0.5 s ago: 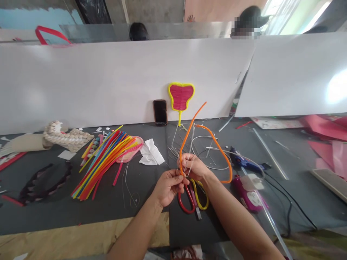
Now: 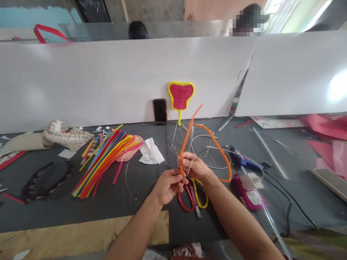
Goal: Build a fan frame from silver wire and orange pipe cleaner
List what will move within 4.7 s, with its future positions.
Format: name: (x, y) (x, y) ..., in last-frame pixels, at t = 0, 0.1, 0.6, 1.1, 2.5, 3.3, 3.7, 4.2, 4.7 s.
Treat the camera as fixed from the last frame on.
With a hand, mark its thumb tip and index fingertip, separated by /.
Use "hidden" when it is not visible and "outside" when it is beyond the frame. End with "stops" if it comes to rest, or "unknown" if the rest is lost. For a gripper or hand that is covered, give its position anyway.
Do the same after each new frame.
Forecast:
silver wire fan frame with orange trim: (188, 146) (186, 145) (171, 140) (172, 136) (171, 138) (172, 139) stops
orange pipe cleaner: (188, 133) (205, 138) (179, 133) (174, 135) (206, 173) stops
left hand: (184, 175)/(184, 176) (184, 175)/(183, 174) (174, 165)/(172, 164) (173, 167)/(171, 163) (173, 166)/(172, 163) (175, 167)/(174, 163) (175, 167)/(172, 165) (173, 166)/(173, 165) (172, 164)/(172, 168)
right hand: (182, 160)/(178, 158) (182, 159)/(181, 160) (178, 153)/(179, 157) (173, 158)/(176, 160) (179, 167)/(172, 164) (178, 164)/(177, 168) (177, 164)/(175, 169) (179, 162)/(178, 168) (178, 164)/(179, 171)

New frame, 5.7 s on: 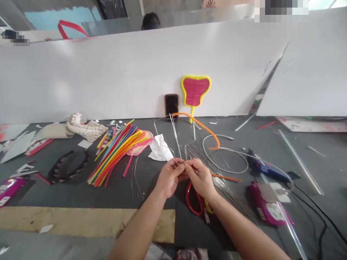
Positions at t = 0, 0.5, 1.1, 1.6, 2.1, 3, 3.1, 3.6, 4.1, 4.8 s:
silver wire fan frame with orange trim: (176, 137) (186, 139) (189, 140) (183, 140) (189, 147) (188, 149) (188, 149) (187, 148) (179, 140) (178, 138)
orange pipe cleaner: (214, 176) (194, 171) (195, 171) (197, 165) (206, 167) (209, 168) (210, 169) (209, 170) (204, 165) (215, 158)
left hand: (184, 164)/(182, 163) (185, 165)/(183, 166) (184, 165)/(182, 165) (181, 162)/(180, 164) (188, 168)/(187, 169) (188, 170)/(187, 171) (189, 170)/(187, 171) (187, 169)/(185, 170) (178, 162)/(177, 164) (179, 162)/(177, 162)
right hand: (186, 164)/(184, 168) (196, 156)/(193, 150) (202, 152)/(198, 153) (200, 154)/(197, 154) (183, 150)/(181, 154) (183, 143)/(184, 148) (183, 143)/(185, 149) (181, 143)/(185, 147) (182, 133)/(167, 133) (185, 168)/(181, 161)

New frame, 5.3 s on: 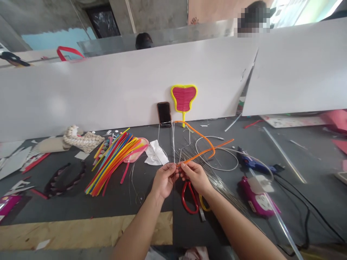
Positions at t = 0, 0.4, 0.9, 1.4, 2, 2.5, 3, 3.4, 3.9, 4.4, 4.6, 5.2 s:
silver wire fan frame with orange trim: (173, 143) (174, 145) (175, 144) (172, 143) (161, 140) (138, 139) (136, 141) (137, 138) (135, 147) (140, 143) (151, 137) (172, 143)
orange pipe cleaner: (206, 152) (205, 152) (205, 151) (207, 155) (200, 152) (178, 155) (183, 147) (184, 146) (187, 157) (187, 149) (189, 134) (226, 170)
loose coil of silver wire: (219, 154) (219, 154) (219, 154) (219, 154) (219, 154) (219, 154) (219, 154) (219, 154) (227, 154) (221, 154) stops
left hand: (176, 166)/(175, 165) (176, 167)/(175, 165) (179, 169)/(177, 165) (177, 166)/(174, 164) (167, 161)/(165, 161) (151, 156)/(148, 156) (150, 156)/(147, 158) (150, 157)/(147, 157) (149, 169)/(146, 170) (151, 164)/(147, 163) (160, 160)/(158, 159) (178, 166)/(177, 167)
right hand: (182, 165)/(178, 166) (182, 164)/(179, 167) (181, 166)/(182, 166) (181, 167)/(178, 167) (193, 156)/(191, 154) (195, 166)/(189, 163) (227, 146)/(223, 142) (217, 157)/(210, 145) (234, 141)/(237, 129) (214, 136)/(208, 133) (185, 161)/(179, 155) (184, 167)/(179, 168)

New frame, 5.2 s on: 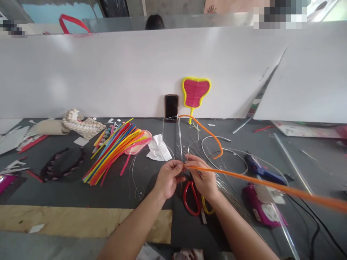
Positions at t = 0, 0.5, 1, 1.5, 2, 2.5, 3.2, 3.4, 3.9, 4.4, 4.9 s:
silver wire fan frame with orange trim: (180, 139) (185, 139) (186, 139) (184, 140) (190, 144) stops
orange pipe cleaner: (239, 176) (228, 148) (211, 135) (214, 143) (208, 146) (207, 144) (213, 142) (206, 138) (203, 147) (202, 148) (199, 147)
left hand: (184, 164)/(182, 164) (187, 167)/(184, 167) (187, 167)/(183, 166) (184, 166)/(179, 163) (189, 171)/(185, 159) (185, 169)/(186, 160) (188, 172)/(184, 162) stops
right hand: (190, 166)/(185, 166) (190, 164)/(188, 163) (189, 165)/(192, 161) (195, 161)/(195, 159) (198, 157)/(201, 161) (190, 163)/(186, 159) (190, 164)/(189, 166) (189, 165)/(190, 167) (199, 156)/(200, 160) (200, 153)/(200, 159) (196, 157)/(196, 154)

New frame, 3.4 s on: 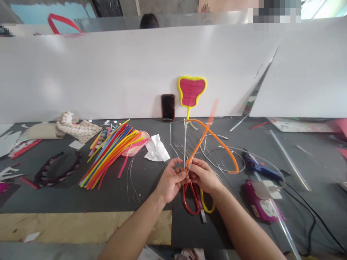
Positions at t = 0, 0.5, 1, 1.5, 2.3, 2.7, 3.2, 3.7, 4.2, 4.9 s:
silver wire fan frame with orange trim: (185, 142) (187, 141) (188, 142) (187, 142) (177, 138) (177, 138) (179, 138) (176, 138) (175, 138) (168, 138)
orange pipe cleaner: (203, 137) (201, 147) (199, 147) (196, 147) (199, 147) (190, 144) (188, 152) (192, 150) (190, 150) (198, 152)
left hand: (187, 173)/(181, 162) (188, 173)/(180, 162) (188, 173)/(180, 162) (187, 173)/(181, 162) (180, 166)/(173, 156) (179, 166)/(172, 157) (181, 166)/(176, 159) (182, 167)/(175, 164) (183, 168)/(174, 164) (179, 164)/(170, 161)
right hand: (187, 165)/(188, 167) (197, 155)/(198, 159) (198, 152)/(198, 158) (194, 156)/(193, 154) (209, 149)/(210, 141) (187, 166)/(180, 155) (185, 168)/(181, 163) (187, 165)/(185, 168) (187, 166)/(184, 166) (188, 166)/(184, 160)

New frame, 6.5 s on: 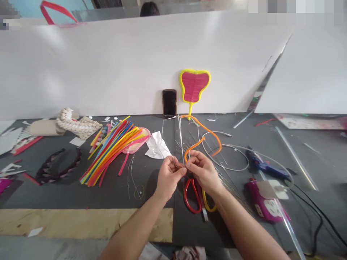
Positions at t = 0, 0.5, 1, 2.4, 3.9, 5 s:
silver wire fan frame with orange trim: (181, 138) (185, 140) (188, 140) (187, 139) (144, 139) (127, 151)
orange pipe cleaner: (194, 147) (196, 149) (196, 152) (205, 154) (162, 141) (149, 153)
left hand: (188, 168)/(178, 164) (188, 169)/(180, 162) (189, 170)/(180, 163) (185, 168)/(177, 164) (154, 166)/(144, 163) (136, 173)/(130, 176)
right hand: (188, 163)/(189, 154) (188, 164)/(191, 161) (187, 162)/(189, 161) (214, 144)/(207, 146) (176, 107)/(181, 99) (163, 108)/(177, 104)

